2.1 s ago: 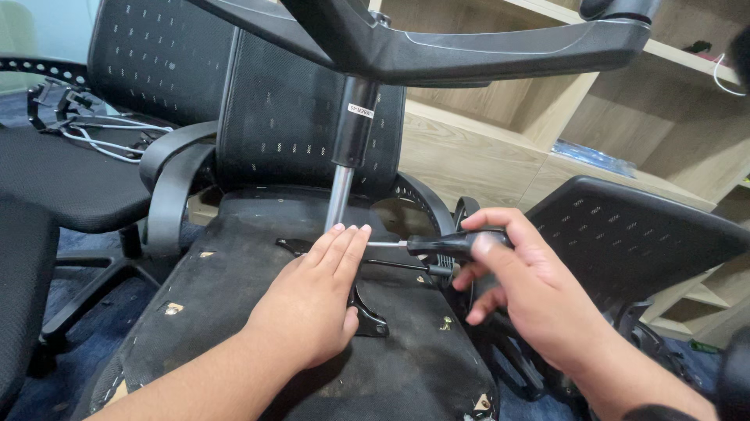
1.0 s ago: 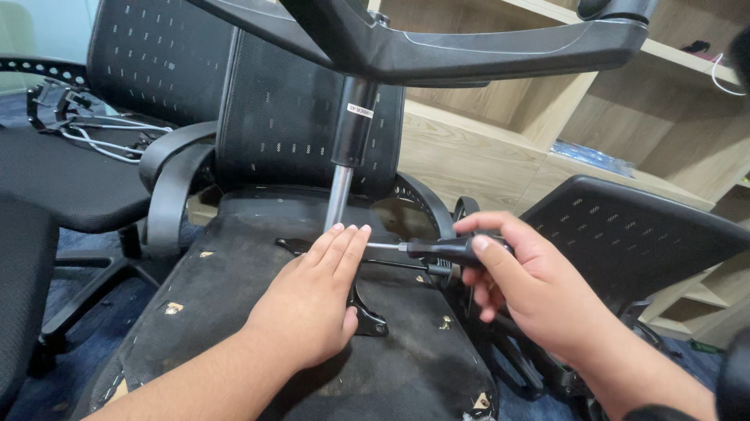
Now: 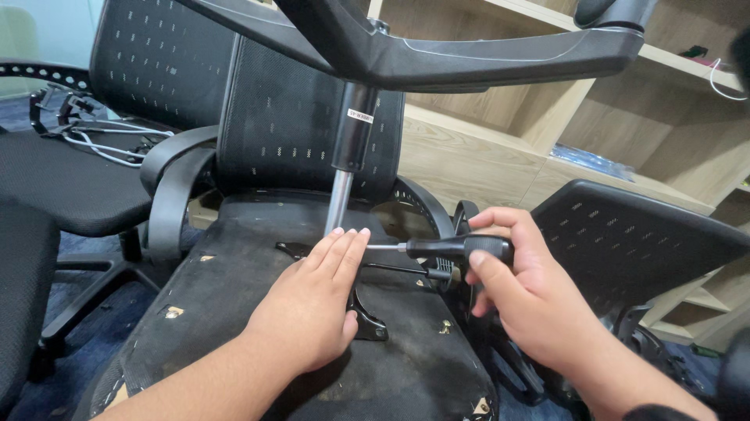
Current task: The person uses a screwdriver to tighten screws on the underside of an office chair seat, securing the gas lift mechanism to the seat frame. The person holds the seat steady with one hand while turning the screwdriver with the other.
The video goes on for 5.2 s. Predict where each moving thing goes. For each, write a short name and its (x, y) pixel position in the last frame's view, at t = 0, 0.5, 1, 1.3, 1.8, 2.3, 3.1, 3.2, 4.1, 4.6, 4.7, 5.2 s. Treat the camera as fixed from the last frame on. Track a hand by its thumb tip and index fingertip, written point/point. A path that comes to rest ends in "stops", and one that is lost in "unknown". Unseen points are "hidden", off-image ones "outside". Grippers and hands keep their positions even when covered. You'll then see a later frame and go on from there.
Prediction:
right hand: (471, 253)/(465, 220) (483, 268)/(475, 232) (492, 259)/(482, 235) (479, 249)/(471, 231) (479, 249)/(468, 223) (482, 253)/(470, 229) (481, 239)/(461, 232) (485, 256)/(472, 229) (478, 243)/(465, 224) (475, 266)/(469, 234) (481, 257)/(469, 238) (482, 238)/(461, 236)

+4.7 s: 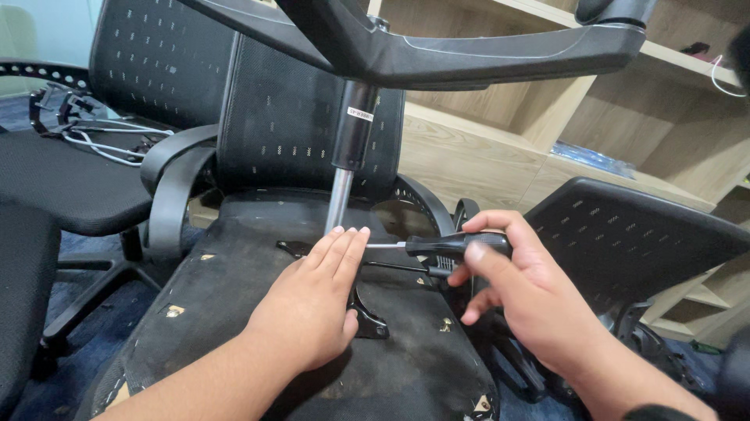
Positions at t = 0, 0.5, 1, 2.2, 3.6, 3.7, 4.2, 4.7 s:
right hand: (482, 255)/(470, 236) (483, 236)/(462, 234) (476, 250)/(461, 242) (484, 234)/(463, 235) (479, 255)/(466, 239) (474, 274)/(468, 238) (472, 266)/(468, 227) (483, 251)/(465, 239)

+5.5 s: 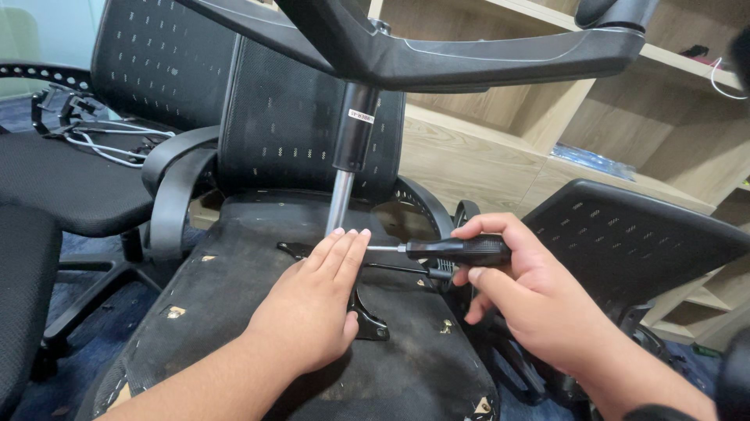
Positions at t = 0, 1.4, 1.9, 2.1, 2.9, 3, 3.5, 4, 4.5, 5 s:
right hand: (474, 269)/(459, 238) (484, 254)/(473, 227) (490, 234)/(463, 237) (475, 249)/(468, 223) (476, 242)/(462, 232) (482, 263)/(477, 232) (480, 261)/(470, 229) (477, 269)/(468, 237) (477, 266)/(466, 235) (487, 258)/(469, 241)

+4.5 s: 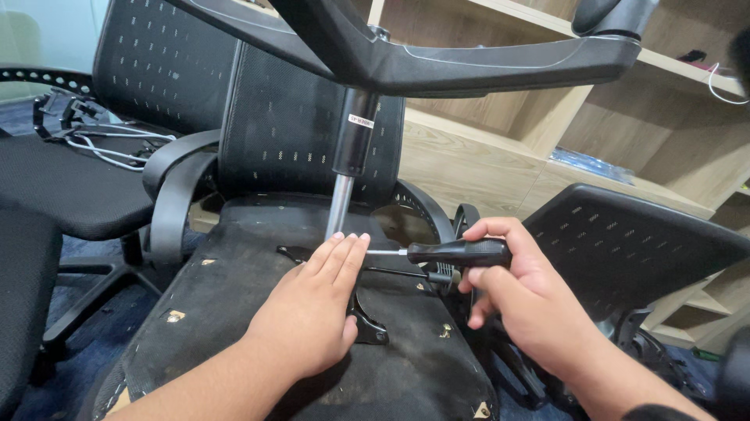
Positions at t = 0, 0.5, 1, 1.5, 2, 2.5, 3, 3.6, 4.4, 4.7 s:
right hand: (476, 270)/(466, 239) (487, 261)/(469, 244) (484, 249)/(468, 240) (487, 241)/(464, 240) (483, 244)/(465, 242) (484, 252)/(468, 241) (491, 234)/(467, 233) (479, 245)/(473, 224) (481, 245)/(466, 240) (474, 262)/(471, 233)

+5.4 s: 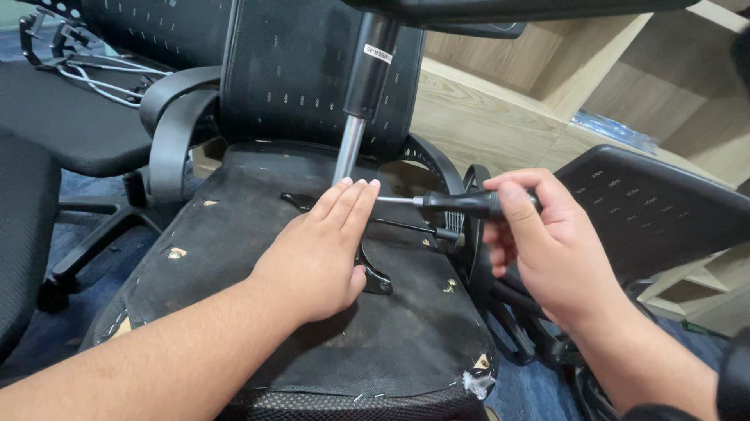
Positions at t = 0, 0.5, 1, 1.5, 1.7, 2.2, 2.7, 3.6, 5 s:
right hand: (502, 187)/(487, 184) (497, 200)/(488, 188) (500, 207)/(499, 183) (505, 208)/(502, 183) (507, 219)/(502, 190) (526, 183)/(489, 183) (512, 185)/(482, 188) (521, 190)/(489, 188) (507, 206)/(492, 184)

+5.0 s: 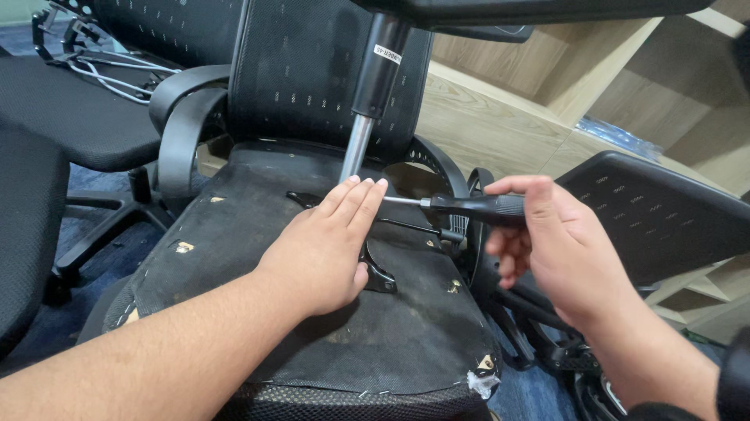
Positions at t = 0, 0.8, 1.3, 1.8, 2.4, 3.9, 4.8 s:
right hand: (513, 206)/(498, 184) (528, 188)/(492, 189) (520, 177)/(485, 181) (509, 201)/(490, 190) (517, 209)/(512, 180) (534, 195)/(498, 191) (518, 195)/(495, 187)

